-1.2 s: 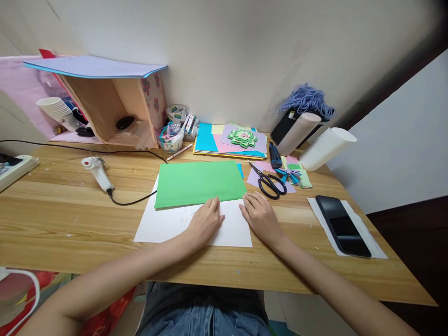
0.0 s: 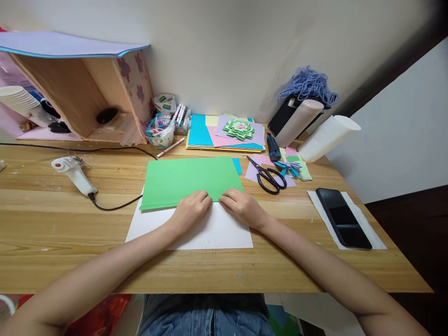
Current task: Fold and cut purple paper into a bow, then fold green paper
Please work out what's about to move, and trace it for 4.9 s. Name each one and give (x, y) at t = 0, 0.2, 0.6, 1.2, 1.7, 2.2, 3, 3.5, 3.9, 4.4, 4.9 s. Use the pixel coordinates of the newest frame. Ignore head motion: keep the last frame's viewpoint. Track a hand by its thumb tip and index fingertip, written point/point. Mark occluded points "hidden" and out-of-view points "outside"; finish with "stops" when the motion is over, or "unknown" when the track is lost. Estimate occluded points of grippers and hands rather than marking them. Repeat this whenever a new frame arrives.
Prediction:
left hand: (207, 203)/(206, 206) (208, 201)/(208, 204) (212, 201)/(210, 202) (213, 198)/(207, 196) (212, 196)/(202, 198) (212, 198)/(204, 197) (213, 197)/(206, 195) (212, 197)/(206, 196) (212, 195)/(205, 198) (188, 197)/(180, 201) (183, 204)/(181, 207)
right hand: (224, 202)/(221, 203) (222, 201)/(220, 202) (221, 199)/(219, 201) (220, 196)/(221, 198) (220, 196)/(220, 195) (226, 195)/(227, 194) (227, 212)/(218, 200) (240, 203)/(234, 193) (220, 206)/(208, 198) stops

